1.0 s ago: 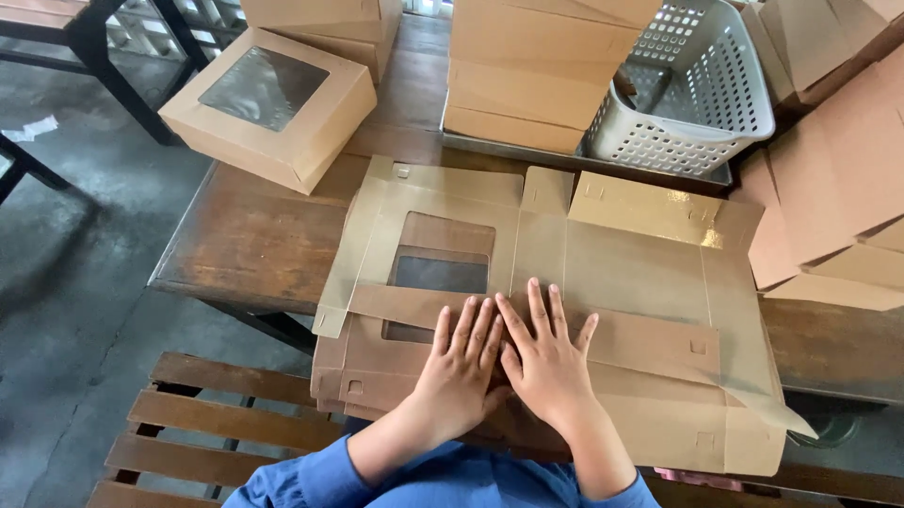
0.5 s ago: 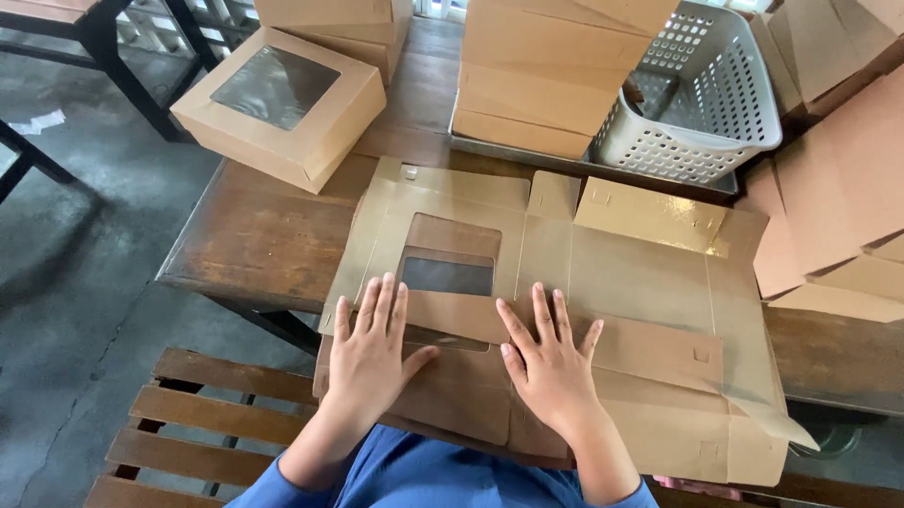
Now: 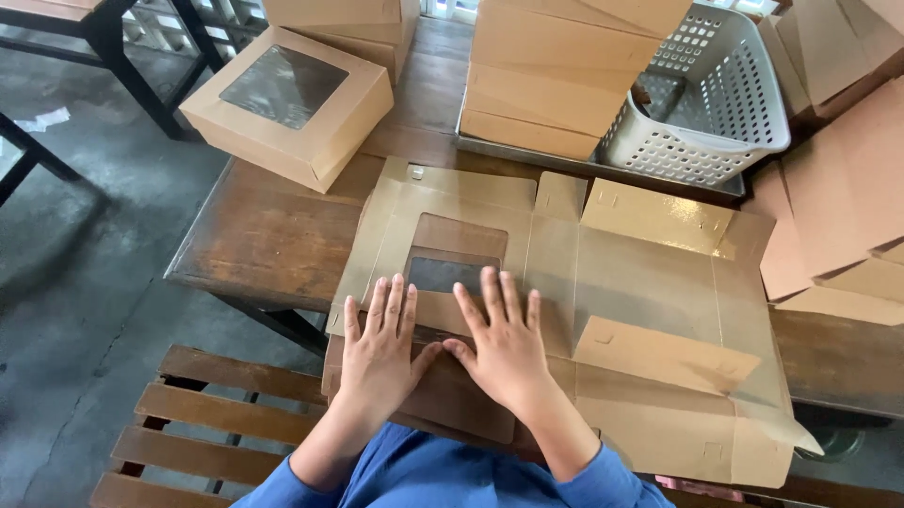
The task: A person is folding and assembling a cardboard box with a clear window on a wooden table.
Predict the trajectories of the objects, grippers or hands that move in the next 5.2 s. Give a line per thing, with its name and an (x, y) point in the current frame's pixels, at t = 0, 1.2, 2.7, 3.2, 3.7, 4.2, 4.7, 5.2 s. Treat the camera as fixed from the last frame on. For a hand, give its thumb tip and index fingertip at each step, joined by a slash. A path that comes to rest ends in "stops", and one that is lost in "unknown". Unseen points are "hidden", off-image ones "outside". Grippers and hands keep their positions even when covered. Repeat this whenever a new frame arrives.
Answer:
left hand: (442, 345)/(413, 289) (374, 334)/(386, 311) (448, 316)/(424, 258) (447, 314)/(444, 267) (456, 323)/(459, 281) (425, 317)/(419, 272) (450, 312)/(443, 271) (477, 327)/(463, 275)
right hand: (442, 342)/(456, 287) (438, 352)/(424, 314) (431, 376)/(453, 308) (525, 358)/(537, 307) (475, 340)/(495, 287) (514, 321)/(525, 276) (516, 320)/(545, 270) (495, 325)/(526, 267)

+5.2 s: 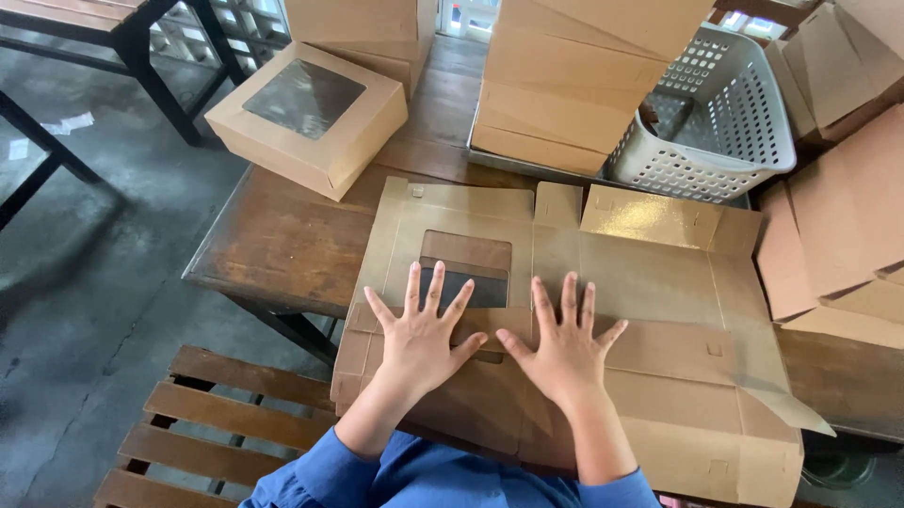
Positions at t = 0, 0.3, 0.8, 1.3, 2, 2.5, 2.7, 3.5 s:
left hand: (485, 335)/(472, 284) (452, 319)/(443, 276) (459, 323)/(444, 264) (454, 340)/(461, 302) (428, 340)/(396, 283) (424, 335)/(397, 283) (427, 337)/(396, 281) (373, 320)/(356, 290)
right hand: (503, 334)/(535, 279) (496, 332)/(529, 279) (512, 330)/(543, 277) (518, 333)/(539, 285) (493, 342)/(501, 295) (421, 370)/(414, 317) (427, 380)/(408, 337) (499, 353)/(510, 297)

